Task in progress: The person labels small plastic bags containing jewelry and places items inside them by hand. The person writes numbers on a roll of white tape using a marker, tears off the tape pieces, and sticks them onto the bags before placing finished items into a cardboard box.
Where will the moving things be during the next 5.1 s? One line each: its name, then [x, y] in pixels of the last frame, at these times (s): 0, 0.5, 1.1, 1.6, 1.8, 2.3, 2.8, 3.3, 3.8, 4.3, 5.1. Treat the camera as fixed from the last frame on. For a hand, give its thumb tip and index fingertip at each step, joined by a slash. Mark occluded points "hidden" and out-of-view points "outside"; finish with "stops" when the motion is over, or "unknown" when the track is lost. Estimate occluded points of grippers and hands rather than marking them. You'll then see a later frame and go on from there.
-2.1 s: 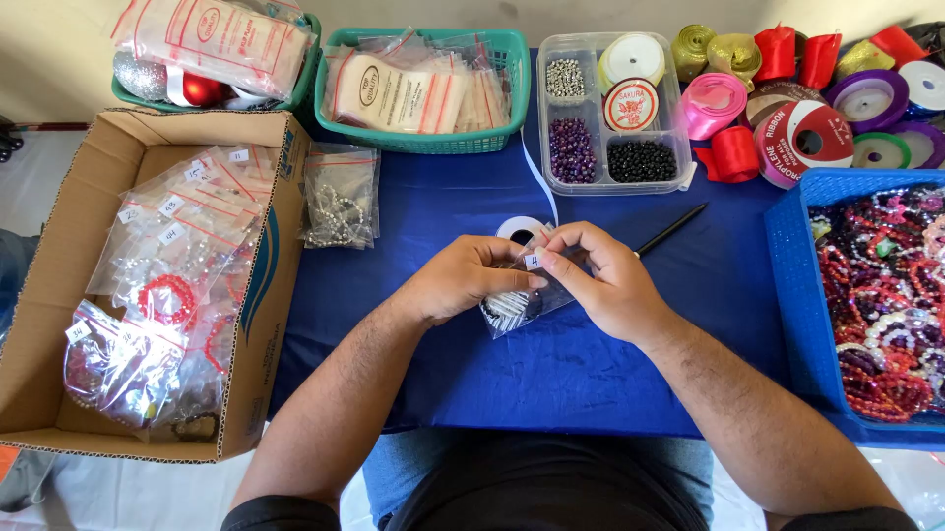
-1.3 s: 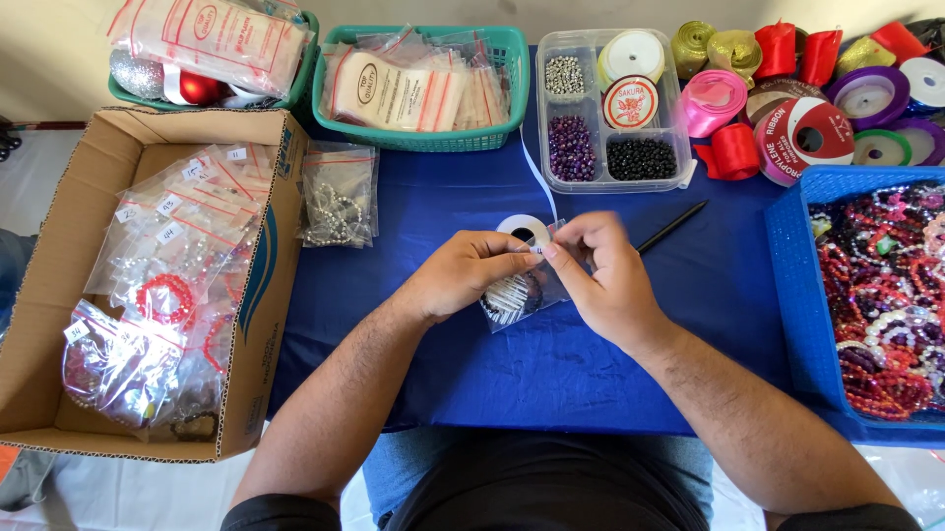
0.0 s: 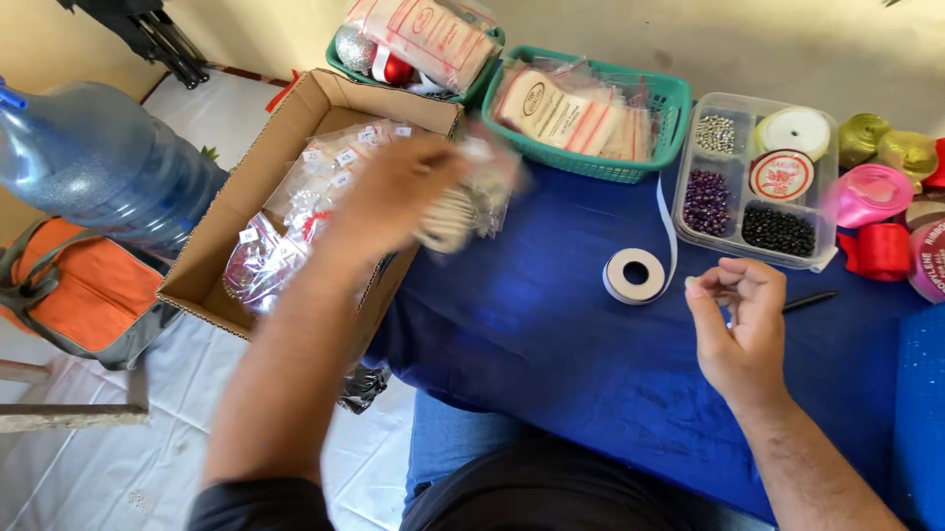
clear bag with black-and-white bracelet: [470, 199] [319, 198] [359, 213] stops
roll of white label tape: [635, 274] [635, 274] [643, 282] [660, 284] [660, 290] [655, 300] stops
black marker with white end: [800, 304] [800, 304] [788, 325] [776, 318] [785, 307] [748, 304] [770, 301] [762, 304] [806, 299] [770, 341] [763, 342]
left hand: [469, 165]/[464, 175] [333, 186]/[315, 161] [620, 317]/[649, 283] [644, 314]/[647, 283] [646, 314]/[650, 283] [642, 338]/[654, 292] [639, 309]/[653, 280] [650, 324]/[650, 287] [653, 313]/[655, 284] stops
right hand: [692, 288]/[729, 265] [701, 280]/[731, 262] [767, 315]/[769, 299] [768, 328]/[774, 318] [774, 305]/[784, 290] [671, 321]/[682, 297] [687, 318]/[702, 289] [684, 321]/[689, 289] [717, 310]/[728, 276] [720, 302]/[745, 297] [699, 322]/[697, 311]

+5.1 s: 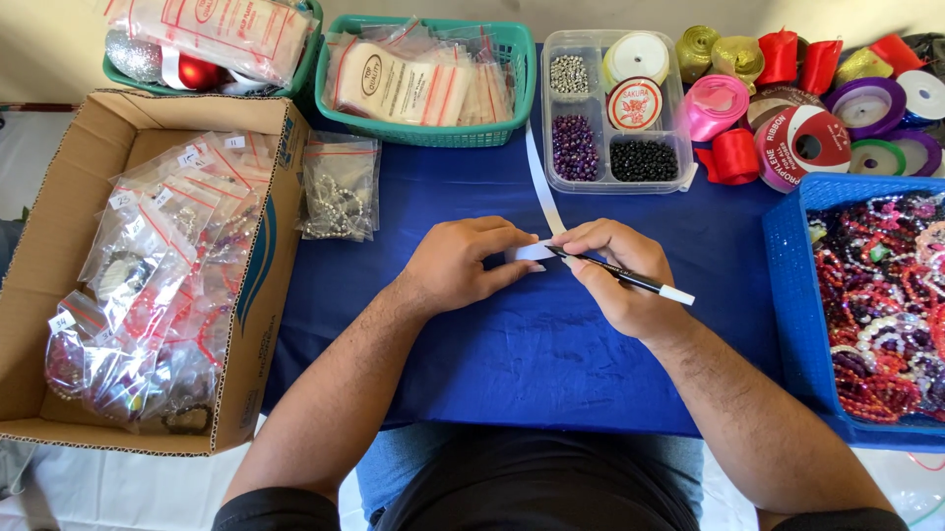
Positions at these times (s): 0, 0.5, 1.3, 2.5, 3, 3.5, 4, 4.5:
black marker with white end: [620, 274] [619, 277] [624, 277] [630, 230] [659, 226] stops
right hand: [577, 264]/[571, 255] [569, 262]/[572, 257] [576, 264]/[577, 257] [627, 219]/[649, 187] [624, 229]/[634, 221] [542, 261]/[554, 228] [549, 251]/[559, 220] [549, 250]/[560, 224]

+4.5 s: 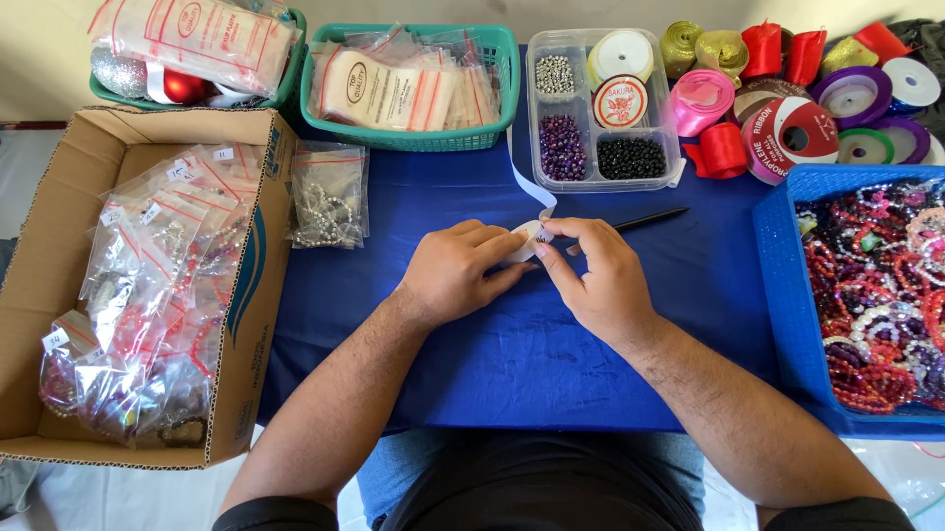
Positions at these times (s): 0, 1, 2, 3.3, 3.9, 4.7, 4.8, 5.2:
roll of white label tape: [523, 243] [514, 227] [507, 230] stops
clear bag with silver bead bracelet: [328, 198] [328, 198] [338, 183] [520, 294] [523, 287] [425, 224] [349, 214] [164, 210]
small white numbered label: hidden [560, 217] [550, 219] [536, 255] [541, 251] [433, 183] [361, 181] [130, 177]
left hand: [521, 273]/[521, 238] [513, 256]/[517, 225] [363, 191]/[346, 183] [524, 274]/[534, 260] [526, 263]/[531, 266] [421, 201]/[420, 196] [336, 181]/[336, 170] [137, 186]/[131, 195]
right hand: [540, 251]/[549, 225] [568, 229]/[573, 219] [554, 242]/[563, 221] [546, 256]/[550, 252] [552, 251]/[564, 233] [560, 238]/[576, 214] [562, 235]/[578, 211] [569, 224]/[581, 206]

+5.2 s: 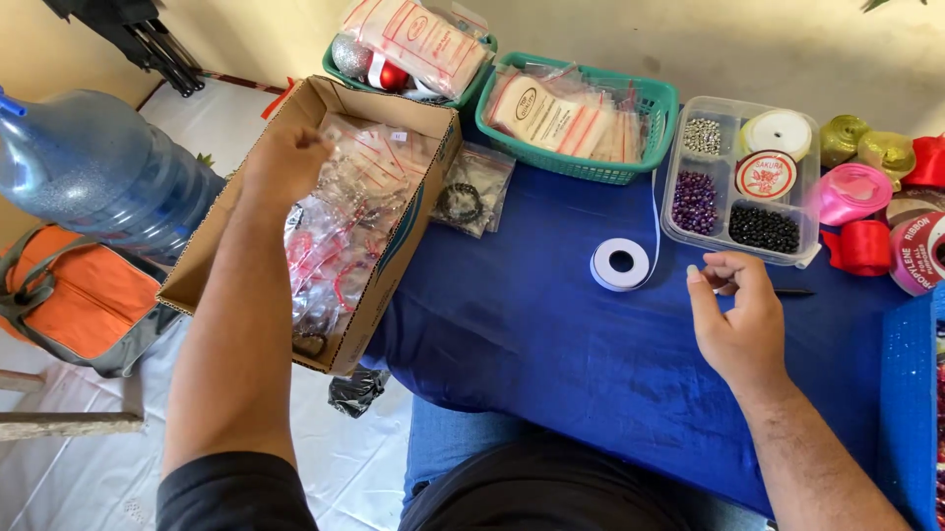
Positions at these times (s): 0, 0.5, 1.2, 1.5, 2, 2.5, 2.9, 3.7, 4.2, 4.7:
roll of white label tape: [620, 263] [620, 263] [635, 274] [635, 289] [636, 287] [637, 283] [634, 284] [637, 287] stops
black marker with white end: [777, 292] [750, 295] [727, 318] [712, 302] [728, 303] [733, 301] [723, 301] [753, 302] [744, 337] [730, 339]
clear bag with silver bead bracelet: [343, 165] [364, 171] stops
small white numbered label: [331, 133] [351, 138] stops
left hand: [332, 141]/[323, 147] [506, 161]/[501, 132] [628, 302]/[629, 276] [636, 317]/[643, 286] [625, 302]/[647, 275] [630, 299]/[644, 270] [630, 302]/[640, 274] [640, 306]/[646, 279] [639, 311]/[645, 284] [636, 314]/[646, 285]
right hand: [692, 274]/[711, 260] [761, 292]/[757, 274] [710, 295]/[718, 279] [654, 313]/[663, 282] [668, 311]/[677, 279] [673, 307]/[681, 276] [667, 313]/[670, 281] [690, 307]/[698, 272] [688, 313]/[690, 299] [677, 316]/[685, 304]

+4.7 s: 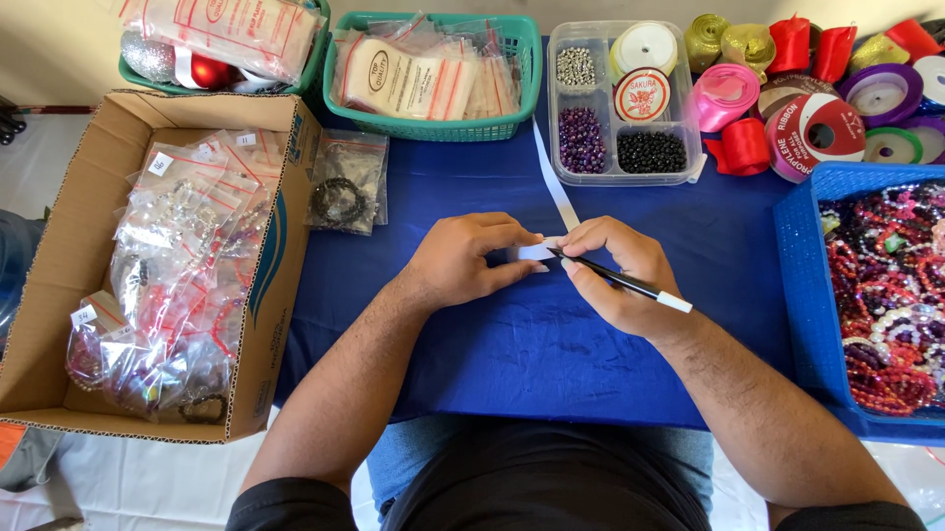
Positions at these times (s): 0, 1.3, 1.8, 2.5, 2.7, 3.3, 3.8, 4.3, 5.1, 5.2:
black marker with white end: [620, 279] [623, 276] [620, 273] [622, 276] [622, 274] [674, 227] [680, 221] stops
right hand: [572, 265]/[575, 252] [573, 261]/[577, 256] [573, 256]/[576, 251] [574, 260]/[577, 254] [577, 258]/[583, 253] [690, 219]/[694, 184] [602, 240]/[606, 226] [542, 257]/[557, 230] [557, 241]/[565, 227] [557, 241]/[567, 231]

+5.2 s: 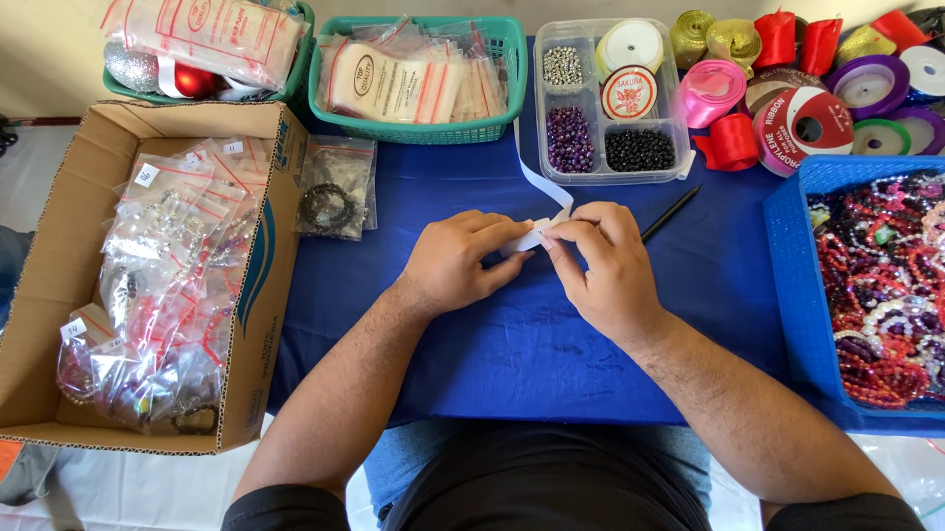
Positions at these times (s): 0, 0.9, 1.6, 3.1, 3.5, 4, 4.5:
clear bag with black bead bracelet: [334, 190] [334, 190] [343, 164] [517, 291] [524, 290] [440, 232] [194, 263]
small white numbered label: [542, 227] [560, 206] [554, 218] [535, 250] [541, 251] [454, 194] [361, 202]
left hand: [521, 261]/[529, 226] [516, 269]/[523, 231] [362, 156]/[349, 156] [523, 267]/[530, 263] [523, 264]/[528, 265] [447, 212]/[448, 213] [186, 234]/[171, 235]
right hand: [547, 241]/[556, 231] [563, 227]/[572, 207] [559, 233]/[569, 218] [543, 255]/[557, 233] [552, 249]/[567, 221] [561, 240]/[583, 207] [605, 204]/[625, 195]

